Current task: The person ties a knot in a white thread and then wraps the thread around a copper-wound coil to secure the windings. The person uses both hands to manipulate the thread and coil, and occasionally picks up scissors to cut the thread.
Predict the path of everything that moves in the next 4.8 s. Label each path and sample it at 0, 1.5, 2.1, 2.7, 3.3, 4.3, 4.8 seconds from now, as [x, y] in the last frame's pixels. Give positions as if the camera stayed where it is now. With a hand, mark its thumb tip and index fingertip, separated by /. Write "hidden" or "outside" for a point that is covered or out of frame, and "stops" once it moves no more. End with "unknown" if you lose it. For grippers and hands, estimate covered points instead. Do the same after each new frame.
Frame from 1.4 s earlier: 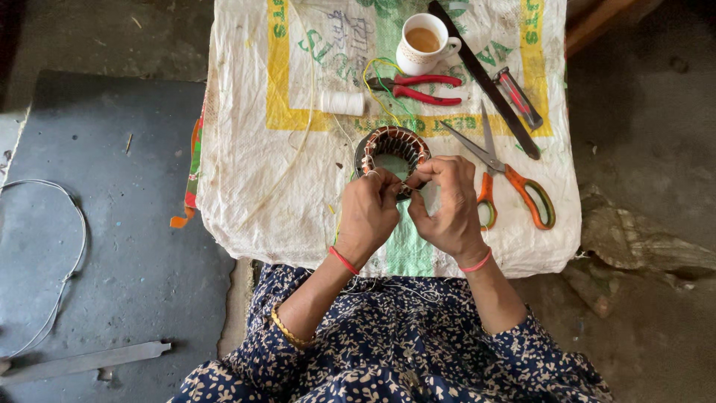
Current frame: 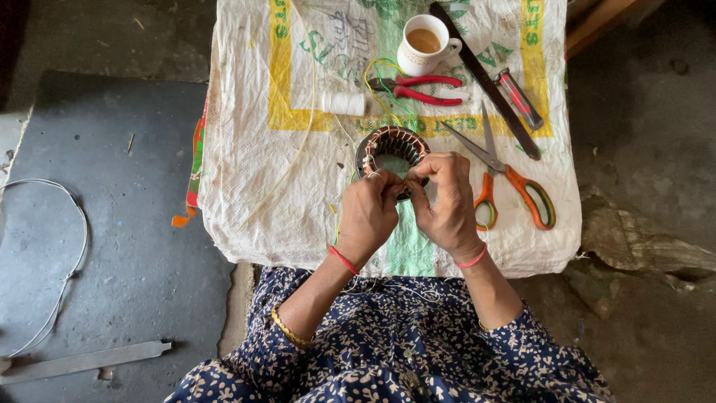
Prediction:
right hand: [410, 182]/[420, 172] [408, 192]/[415, 179] [414, 197]/[424, 184] [409, 185]/[418, 174] stops

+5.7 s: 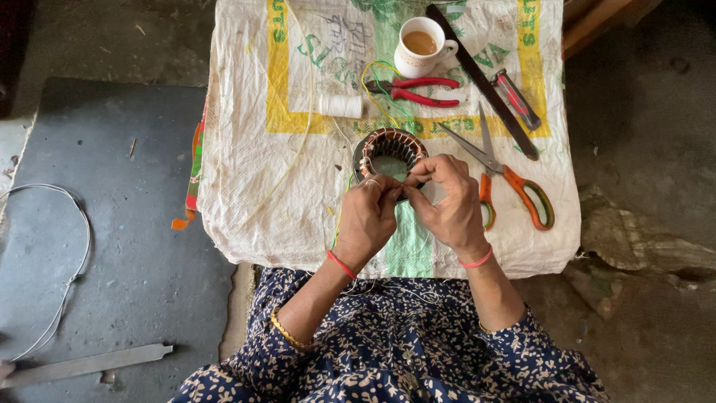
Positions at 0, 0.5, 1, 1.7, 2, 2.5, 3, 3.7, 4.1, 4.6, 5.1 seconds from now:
left hand: [395, 188]/[396, 187] [394, 191]/[395, 191] [395, 191]/[395, 191] [395, 191]/[393, 191] [395, 190]/[395, 190] [390, 191]/[388, 194] [396, 211]/[394, 215] [387, 193]/[392, 180] [389, 200]/[396, 181] [397, 203]/[396, 182] [379, 197]/[368, 159]
right hand: [406, 186]/[415, 174] [406, 192]/[407, 175] [407, 186]/[407, 182] [411, 189]/[412, 176] [403, 188]/[407, 180] [408, 184]/[417, 184] [413, 196]/[425, 184] [403, 196]/[415, 176] [401, 199]/[419, 175] stops

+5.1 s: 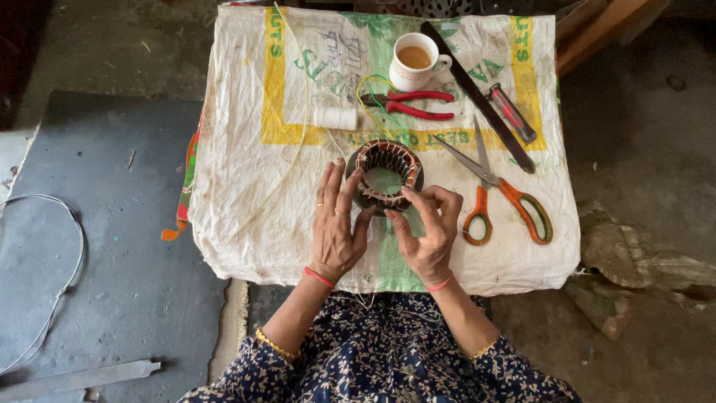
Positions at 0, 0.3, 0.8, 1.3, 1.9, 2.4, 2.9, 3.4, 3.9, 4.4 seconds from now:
right hand: [388, 210]/[405, 188] [382, 209]/[389, 207] [404, 201]/[406, 187] [393, 204]/[388, 180] [390, 191]/[386, 177] [388, 188]/[387, 182] [387, 187]/[385, 171] [388, 190]/[391, 179] [389, 185]/[380, 166] [398, 186]/[367, 166]

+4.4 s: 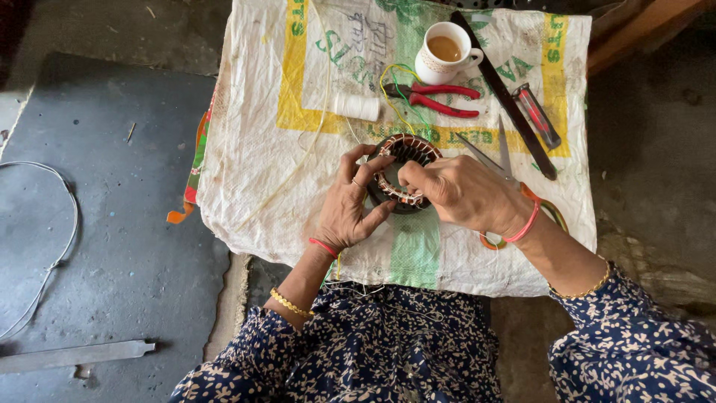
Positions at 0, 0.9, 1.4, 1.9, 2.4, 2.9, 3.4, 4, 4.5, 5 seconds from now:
right hand: [425, 187]/[403, 165] [425, 182]/[418, 162] [417, 195]/[430, 194] [417, 194]/[426, 193] [420, 205]/[423, 207] [422, 206]/[425, 185] [423, 201]/[420, 177] [416, 192]/[419, 178] [416, 188]/[417, 168] [416, 194]/[415, 172]

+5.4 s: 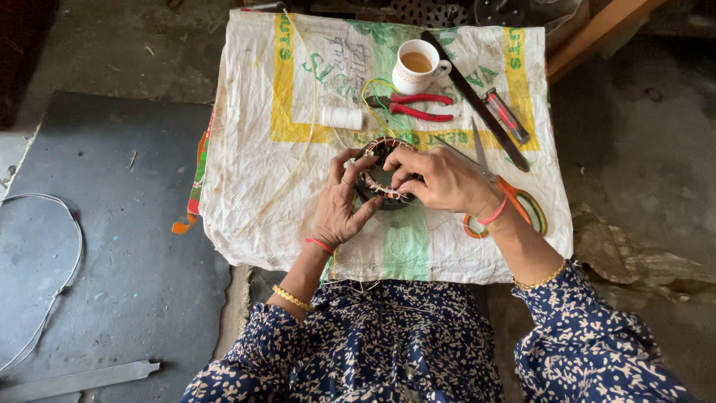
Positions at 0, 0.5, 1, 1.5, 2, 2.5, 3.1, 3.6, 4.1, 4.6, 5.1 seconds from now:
white binding thread: [395, 191] [396, 176] [395, 179] [406, 202] [395, 201] [395, 198] [401, 197] [399, 196] [401, 197] [408, 202] [407, 203]
left hand: [382, 200]/[371, 157] [382, 201]/[372, 158] [382, 201]/[371, 157] [379, 200]/[369, 156] [380, 200]/[370, 156] [380, 201]/[371, 156] [380, 201]/[373, 156] [380, 200]/[372, 155] [380, 200]/[372, 157] [394, 205]/[385, 199] [403, 202]/[398, 202]
right hand: [400, 185]/[394, 167] [400, 164]/[397, 143] [399, 168]/[404, 158] [433, 164]/[444, 161] [394, 203]/[405, 204] [395, 201]/[402, 202] [402, 203]/[408, 203] [399, 202]/[404, 201] [402, 200]/[406, 201] [444, 165]/[450, 168] [435, 172]/[438, 176]

